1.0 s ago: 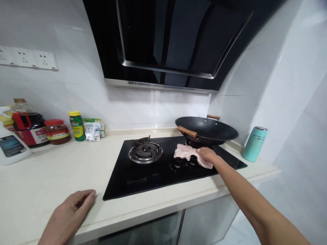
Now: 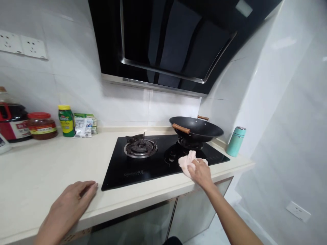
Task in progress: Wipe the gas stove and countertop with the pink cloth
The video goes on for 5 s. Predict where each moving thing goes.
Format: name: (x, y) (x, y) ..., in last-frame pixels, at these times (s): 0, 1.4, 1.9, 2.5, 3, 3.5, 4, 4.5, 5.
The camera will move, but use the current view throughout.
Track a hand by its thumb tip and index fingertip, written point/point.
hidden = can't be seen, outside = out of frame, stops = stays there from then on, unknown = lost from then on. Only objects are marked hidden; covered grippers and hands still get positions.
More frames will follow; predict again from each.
pink cloth: (190, 164) hidden (195, 176) (110, 213) (135, 204) outside (148, 199) (153, 192) (160, 180)
left hand: (95, 187)/(95, 187) (92, 185)/(92, 187) (99, 185)/(96, 188) (93, 189)/(97, 189) (137, 228)/(131, 188) (150, 220)/(148, 227) (149, 175)/(144, 174) (169, 208)/(165, 179) (165, 173)/(166, 166)

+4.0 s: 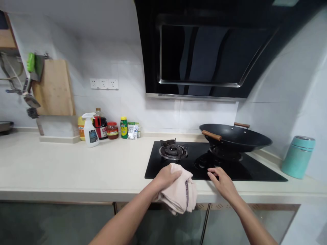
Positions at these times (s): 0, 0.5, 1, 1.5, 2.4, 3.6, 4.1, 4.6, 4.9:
pink cloth: (180, 191) (184, 188) (191, 180) (159, 164) (182, 179) (90, 188) (155, 195) (206, 193) (208, 194)
left hand: (180, 171)/(177, 170) (199, 206)/(195, 180) (195, 174)/(196, 169) (159, 158)/(160, 157) (195, 192)/(193, 181) (96, 187)/(95, 183) (163, 206)/(164, 197) (216, 202)/(214, 186) (212, 197)/(216, 189)
right hand: (209, 173)/(207, 172) (217, 172)/(217, 174) (217, 175)/(217, 174) stops

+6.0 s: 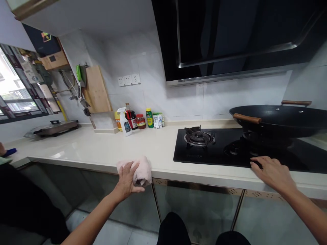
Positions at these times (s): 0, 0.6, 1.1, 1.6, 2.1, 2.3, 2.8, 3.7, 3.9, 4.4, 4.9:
pink cloth: (137, 171) (161, 171) (221, 179) (148, 173) (198, 178) (220, 179) (213, 177) (284, 186) (294, 185) (208, 180) (243, 182)
left hand: (142, 185)/(139, 165) (163, 179)/(165, 163) (224, 185)/(228, 172) (144, 174)/(145, 162) (198, 182)/(197, 167) (221, 181)/(220, 172) (178, 160)/(178, 157) (173, 158)/(173, 159) stops
right hand: (253, 163)/(251, 161) (252, 162)/(251, 160) (253, 162)/(251, 160) (253, 161)/(251, 159) (253, 159)/(250, 158) (232, 171)/(225, 166) (206, 184)/(204, 174) (278, 192)/(272, 175) (297, 196)/(288, 175) (206, 184)/(198, 170) (247, 188)/(234, 173)

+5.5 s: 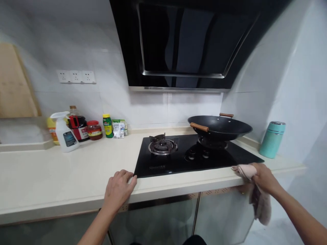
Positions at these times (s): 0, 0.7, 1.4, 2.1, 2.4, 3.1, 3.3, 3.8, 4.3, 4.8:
pink cloth: (220, 173) (242, 157) (235, 156) (211, 163) (249, 155) (190, 170) (174, 176) (204, 154) (205, 159) (179, 150)

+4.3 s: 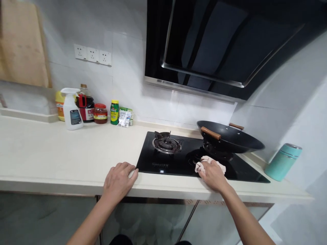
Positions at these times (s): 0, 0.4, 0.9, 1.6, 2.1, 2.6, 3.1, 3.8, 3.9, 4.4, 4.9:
pink cloth: (209, 166) (184, 151) (186, 150) (188, 183) (236, 182) (150, 175) (171, 178) (142, 175) (141, 177) (170, 164) (149, 154)
left hand: (135, 170)/(134, 171) (134, 170)/(134, 172) (134, 169)/(133, 170) (134, 170)/(134, 171) (135, 169)/(134, 170) (134, 168)/(134, 171) (132, 172)/(133, 174) (124, 167)/(120, 167) (123, 167)/(119, 167) (124, 170)/(120, 168) (121, 166)/(119, 167)
right hand: (201, 169)/(201, 167) (186, 148)/(184, 144) (180, 150)/(182, 148) (198, 192)/(190, 184) (241, 184)/(241, 181) (147, 186)/(148, 174) (176, 184)/(172, 175) (146, 183)/(145, 172) (148, 181)/(144, 173) (169, 169)/(173, 161) (141, 158)/(144, 153)

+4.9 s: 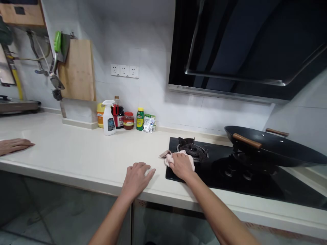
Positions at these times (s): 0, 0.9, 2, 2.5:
pink cloth: (177, 160) (239, 187) (217, 189) hidden
right hand: (170, 163)/(172, 158) (254, 198)/(250, 192) (221, 198)/(226, 196) unknown

